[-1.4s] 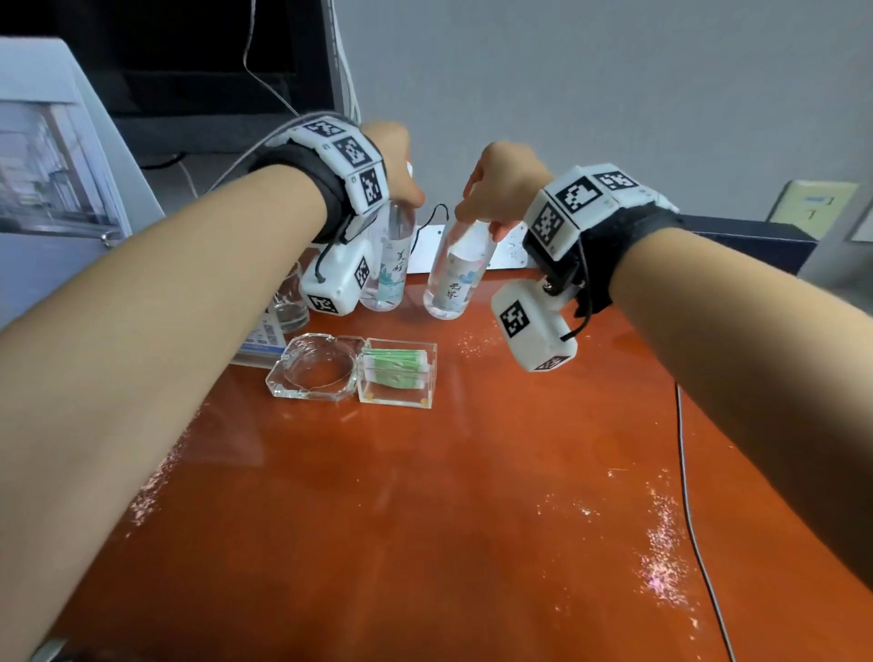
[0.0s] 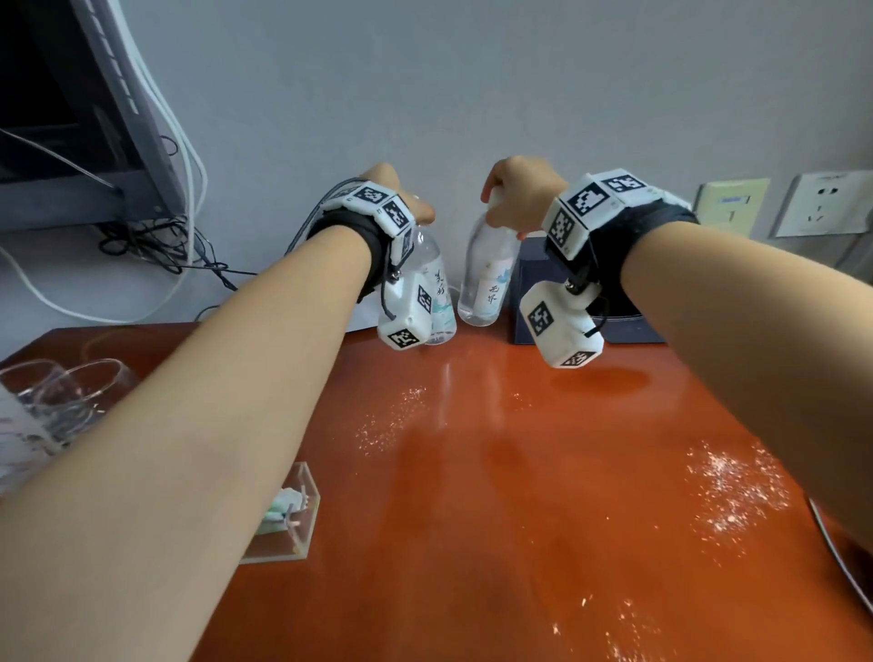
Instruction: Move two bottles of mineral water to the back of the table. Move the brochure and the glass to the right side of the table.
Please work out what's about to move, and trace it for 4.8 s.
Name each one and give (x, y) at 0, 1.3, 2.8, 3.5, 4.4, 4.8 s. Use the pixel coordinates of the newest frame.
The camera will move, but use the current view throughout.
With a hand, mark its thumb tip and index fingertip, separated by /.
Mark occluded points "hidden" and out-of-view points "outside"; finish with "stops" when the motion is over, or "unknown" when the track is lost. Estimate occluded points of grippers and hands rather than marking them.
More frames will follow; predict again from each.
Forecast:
clear water bottle with white cap: (431, 284) (448, 274) stops
small brochure in acrylic stand: (16, 440) (16, 440) (16, 440) (22, 448) outside outside
clear drinking glass: (93, 396) (93, 396) (93, 396) (98, 417) (107, 376) (157, 325)
left hand: (430, 221)/(405, 222) (453, 199)/(450, 176) (62, 329)/(75, 321) outside outside outside
right hand: (495, 210)/(482, 203) (497, 193)/(482, 183) (166, 335)/(188, 335) (71, 404)/(88, 379) (99, 342)/(114, 325) (154, 272)/(165, 260)

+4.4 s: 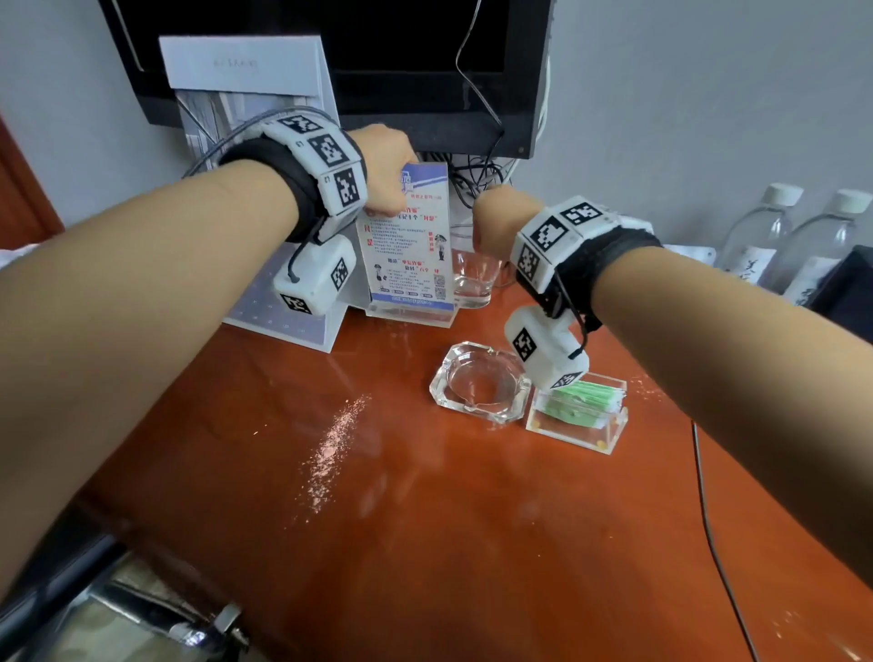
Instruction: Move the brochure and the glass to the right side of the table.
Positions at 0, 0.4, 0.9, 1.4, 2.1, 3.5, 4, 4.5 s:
small brochure in acrylic stand: (409, 243) (464, 191) (622, 171) (871, 182) outside outside outside outside
clear drinking glass: (473, 270) (544, 240) (728, 212) outside outside outside outside outside
left hand: (385, 204)/(391, 203) (437, 144)/(447, 144) (591, 107)/(593, 107) (864, 94)/(849, 97) outside outside outside outside
right hand: (486, 243)/(489, 234) (573, 198)/(569, 191) (788, 157)/(774, 148) outside outside outside outside outside

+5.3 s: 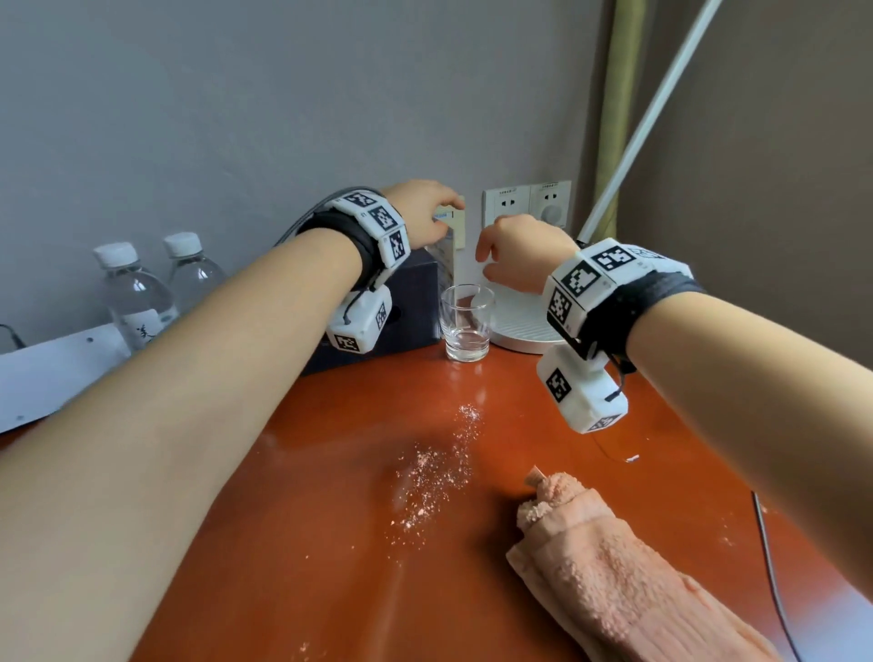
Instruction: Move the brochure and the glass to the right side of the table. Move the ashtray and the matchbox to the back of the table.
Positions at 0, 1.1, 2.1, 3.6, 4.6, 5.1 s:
small brochure in acrylic stand: (449, 259) hidden (425, 262) stops
clear matchbox holder with green contents: outside outside outside outside (105, 454) (71, 403)
left hand: (444, 218)/(461, 198) (186, 221)/(222, 212) outside outside outside unknown
right hand: (487, 259)/(475, 250) (312, 242)/(298, 241) outside outside (104, 475)/(107, 432) (56, 419)/(76, 382)

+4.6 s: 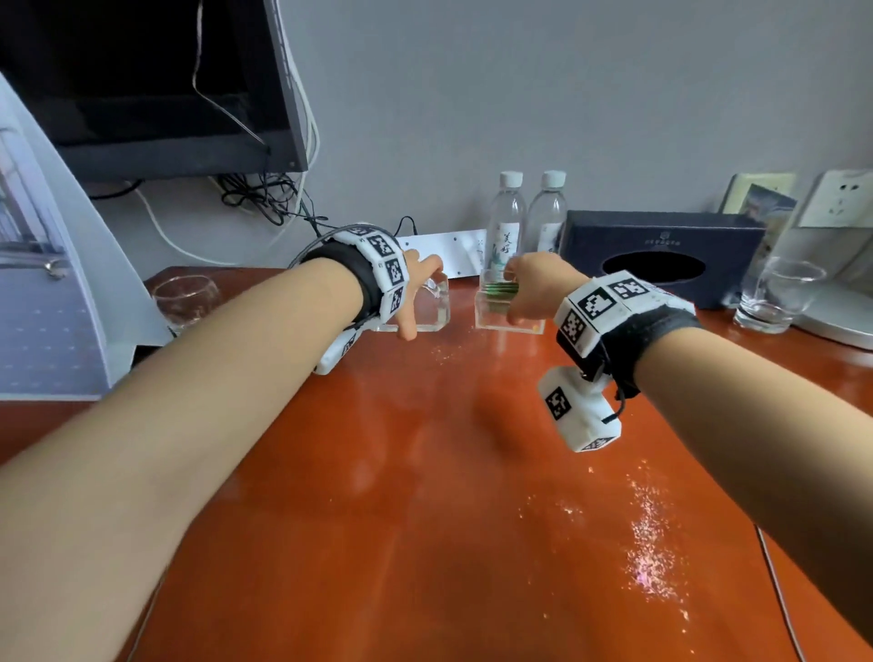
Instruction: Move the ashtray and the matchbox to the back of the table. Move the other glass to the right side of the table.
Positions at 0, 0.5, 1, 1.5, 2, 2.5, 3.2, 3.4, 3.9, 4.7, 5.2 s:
clear drinking glass: (188, 304) (188, 304) (188, 304) (188, 304) (188, 304) (188, 304) (188, 304) (188, 304) (188, 304) (189, 318) (217, 324)
glass ashtray: (420, 304) (412, 299) (406, 295) stops
clear matchbox holder with green contents: (507, 303) (466, 271) (449, 282) stops
large grey A-frame brochure: (55, 252) (55, 252) (55, 252) (55, 252) (55, 252) (55, 252) (55, 252) (55, 252) (55, 252) outside outside
right hand: (516, 313)/(511, 290) (466, 278)/(469, 260) (451, 282)/(438, 257) (457, 271)/(451, 247) (444, 263)/(433, 249) (373, 274)/(370, 270) (279, 311)/(277, 307) (269, 315)/(259, 291) (190, 312)/(214, 261) (168, 323)/(197, 275) (196, 334)/(222, 285)

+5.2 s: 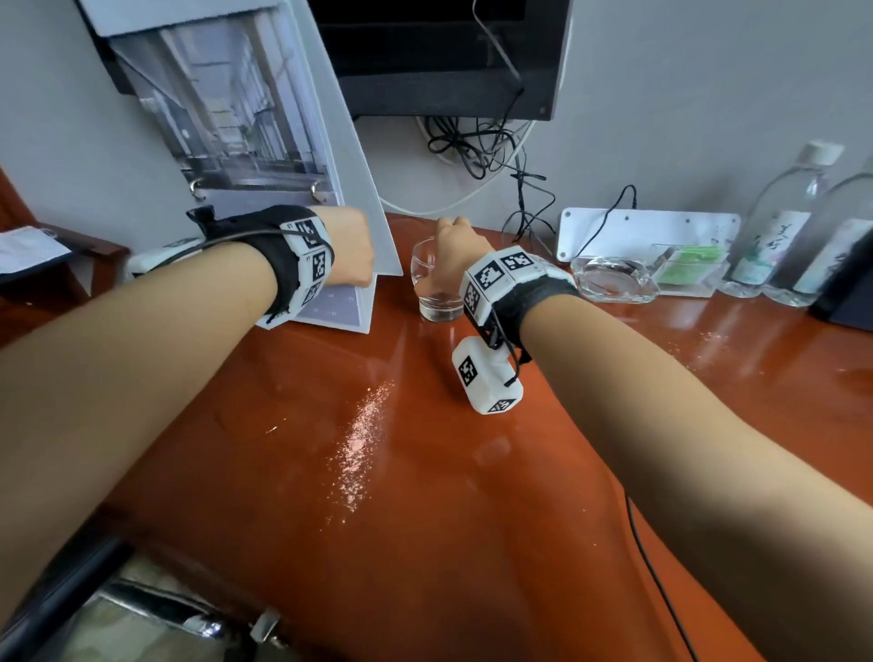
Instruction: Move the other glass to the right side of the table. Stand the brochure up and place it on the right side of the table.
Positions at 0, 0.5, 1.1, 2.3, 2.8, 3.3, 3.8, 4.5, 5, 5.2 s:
clear drinking glass: (438, 280) (555, 271) (797, 291) outside outside outside outside outside outside outside
large grey A-frame brochure: (259, 150) (349, 95) (624, 38) outside outside outside outside outside outside outside
left hand: (327, 258)/(330, 274) (419, 239)/(422, 250) (625, 228)/(618, 246) outside outside outside outside outside outside outside
right hand: (416, 287)/(441, 238) (528, 261)/(565, 217) (755, 293)/(823, 227) outside outside outside outside outside outside outside

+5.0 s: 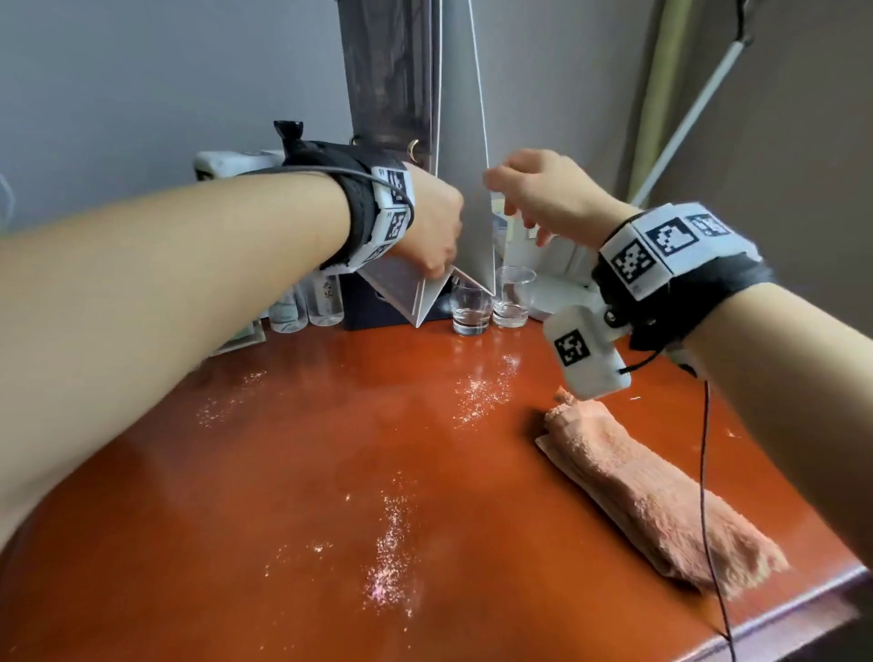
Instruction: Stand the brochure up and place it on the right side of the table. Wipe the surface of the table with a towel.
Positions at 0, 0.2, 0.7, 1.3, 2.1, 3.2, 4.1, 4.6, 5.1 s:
large grey A-frame brochure: (416, 137) (470, 139) (589, 111) (693, 97) (597, 168) (595, 200) (602, 212) stops
folded peach towel: (655, 494) (655, 494) (655, 494) (655, 494) (655, 494) (655, 494) (655, 494) (655, 494) (617, 476)
left hand: (394, 224)/(408, 247) (436, 224)/(442, 248) (536, 192)/(523, 215) (588, 239)/(569, 191) (571, 290)/(557, 298) (550, 319)/(543, 321) (605, 303)/(595, 302) (597, 395)/(617, 376) (553, 397)/(590, 423)
right hand: (487, 171)/(489, 194) (507, 192)/(529, 218) (640, 165)/(643, 194) (711, 181)/(696, 207) (637, 209)/(641, 227) (620, 279)/(618, 280) (667, 301)/(654, 301) (710, 384)/(706, 382) (649, 511)/(657, 469)

